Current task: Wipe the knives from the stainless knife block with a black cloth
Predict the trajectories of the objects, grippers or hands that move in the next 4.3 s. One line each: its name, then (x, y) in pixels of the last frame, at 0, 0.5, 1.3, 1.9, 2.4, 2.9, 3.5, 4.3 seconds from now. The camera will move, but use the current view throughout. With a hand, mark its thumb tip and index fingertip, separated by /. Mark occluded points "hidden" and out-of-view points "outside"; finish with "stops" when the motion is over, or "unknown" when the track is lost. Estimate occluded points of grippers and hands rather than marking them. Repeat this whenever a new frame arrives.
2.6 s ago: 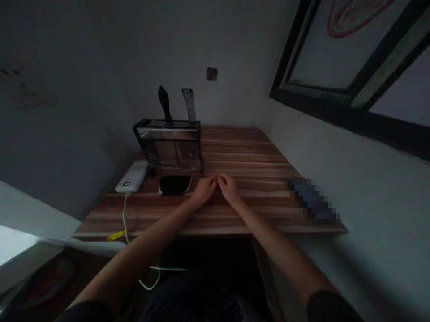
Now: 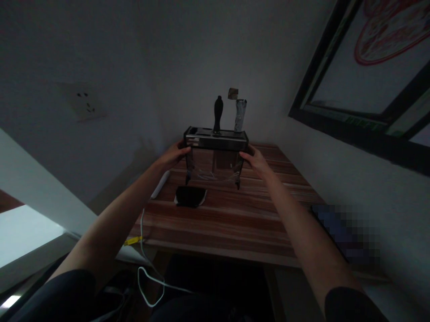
stainless knife block: (215, 155) (243, 166) (247, 171) stops
black cloth with white edge: (190, 197) (190, 197) (190, 197) (190, 197) (190, 197) (189, 197) (188, 206) (237, 220)
black-handled sharpening steel: (218, 116) (249, 127) (253, 135) stops
left hand: (191, 149)/(193, 142) (221, 160)/(221, 148) (226, 168)/(225, 154) (227, 169)/(224, 153) (195, 176)/(197, 172) (188, 193)/(191, 185) (186, 201)/(189, 195) (234, 211)/(236, 211)
right hand: (239, 154)/(238, 144) (270, 165)/(269, 154) (275, 173)/(274, 161) (276, 174)/(274, 161) (270, 202)/(267, 198) (203, 197)/(196, 190) (205, 202)/(199, 197) (250, 212)/(251, 208)

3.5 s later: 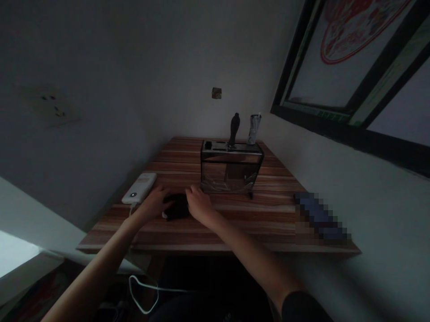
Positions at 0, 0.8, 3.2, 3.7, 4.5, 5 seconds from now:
black cloth with white edge: (177, 207) (227, 215) (226, 219) (226, 217) stops
black-handled sharpening steel: (234, 131) (234, 131) hidden (234, 134) (250, 86) (249, 86)
left hand: (172, 201)/(175, 195) (219, 206)/(221, 206) (221, 213)/(221, 209) (221, 213)/(221, 209) (217, 212)/(218, 209) (217, 211)/(219, 207)
right hand: (191, 200)/(185, 196) (235, 205)/(236, 201) unknown

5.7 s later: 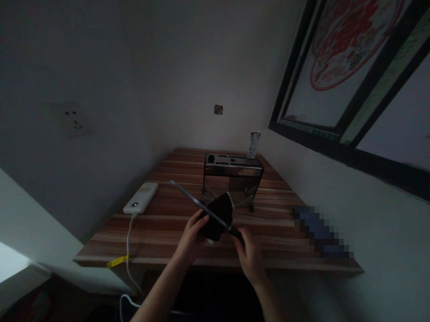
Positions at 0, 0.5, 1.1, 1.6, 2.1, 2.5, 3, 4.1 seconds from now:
black cloth with white edge: (217, 217) (229, 217) (233, 216) (233, 218) (231, 215) (232, 215) (232, 218) (213, 171)
black-handled sharpening steel: (211, 214) (223, 207) (221, 201) (219, 205) (218, 202) (219, 202) (219, 203) (223, 213)
left hand: (207, 216)/(210, 209) (227, 229)/(224, 213) (235, 223)/(231, 213) (234, 224)/(229, 217) (232, 217)/(227, 208) (232, 218)/(228, 209) (231, 221)/(227, 212) (210, 170)/(207, 170)
right hand: (235, 238)/(232, 230) (242, 237)/(240, 230) (236, 239)/(232, 236) (234, 241)/(231, 239) (235, 239)/(234, 243) (237, 240)/(235, 245) (237, 241)/(235, 245) (234, 244)/(229, 240)

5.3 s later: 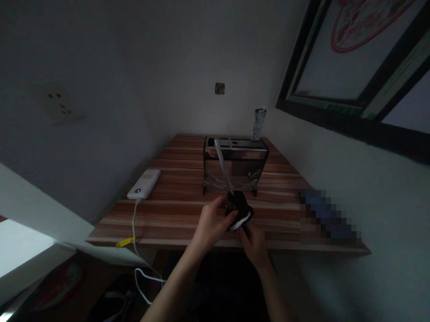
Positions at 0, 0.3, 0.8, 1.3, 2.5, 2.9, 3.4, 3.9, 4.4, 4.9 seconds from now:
black cloth with white edge: (239, 209) (236, 209) (217, 188) (199, 158) (233, 203) (238, 211) (236, 205) (220, 176) (213, 154) (237, 190)
black-handled sharpening steel: (230, 188) (226, 189) (222, 198) (220, 198) (225, 186) (227, 192) (222, 189) (226, 197) (227, 196) (231, 194)
left hand: (235, 212)/(235, 205) (232, 210)/(231, 203) (219, 191)/(216, 186) (198, 157)/(196, 155) (230, 204)/(228, 201) (235, 212)/(234, 205) (233, 205)/(229, 199) (219, 176)/(213, 171) (212, 153)/(207, 153) (235, 189)/(229, 187)

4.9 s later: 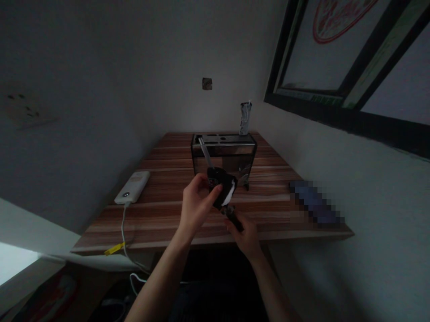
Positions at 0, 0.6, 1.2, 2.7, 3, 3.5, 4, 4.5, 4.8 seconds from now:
black cloth with white edge: (222, 186) (229, 207) (225, 198) (200, 157) (197, 153) (224, 194) (230, 210) (230, 209) (226, 202)
black-handled sharpening steel: (219, 191) (219, 188) (216, 183) (219, 193) (219, 193) (221, 182) (223, 188) (223, 188) (218, 183)
left hand: (220, 186)/(214, 183) (225, 208)/(223, 201) (221, 197)/(220, 192) (199, 156)/(197, 150) (197, 151)/(196, 148) (221, 192)/(220, 191) (227, 210)/(226, 204) (226, 207)/(226, 205) (223, 199)/(223, 195)

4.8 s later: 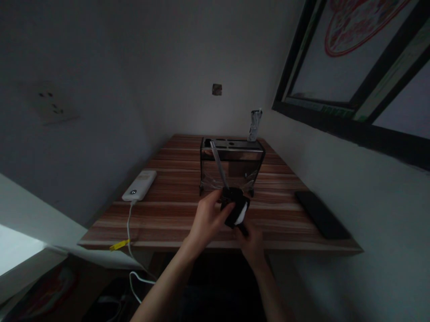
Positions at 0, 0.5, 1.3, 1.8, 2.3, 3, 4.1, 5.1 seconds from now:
black cloth with white edge: (234, 207) (233, 202) (205, 158) (230, 177) (242, 199) (233, 201) (215, 164) (227, 181)
black-handled sharpening steel: (226, 187) (227, 186) (222, 197) (232, 199) (235, 184) (224, 187) (225, 195) (229, 199)
left hand: (232, 204)/(232, 199) (229, 198)/(229, 194) (204, 157)/(202, 151) (230, 177)/(225, 174) (240, 201)/(239, 200) (237, 213)/(233, 200) (218, 171)/(213, 162) (230, 190)/(228, 184)

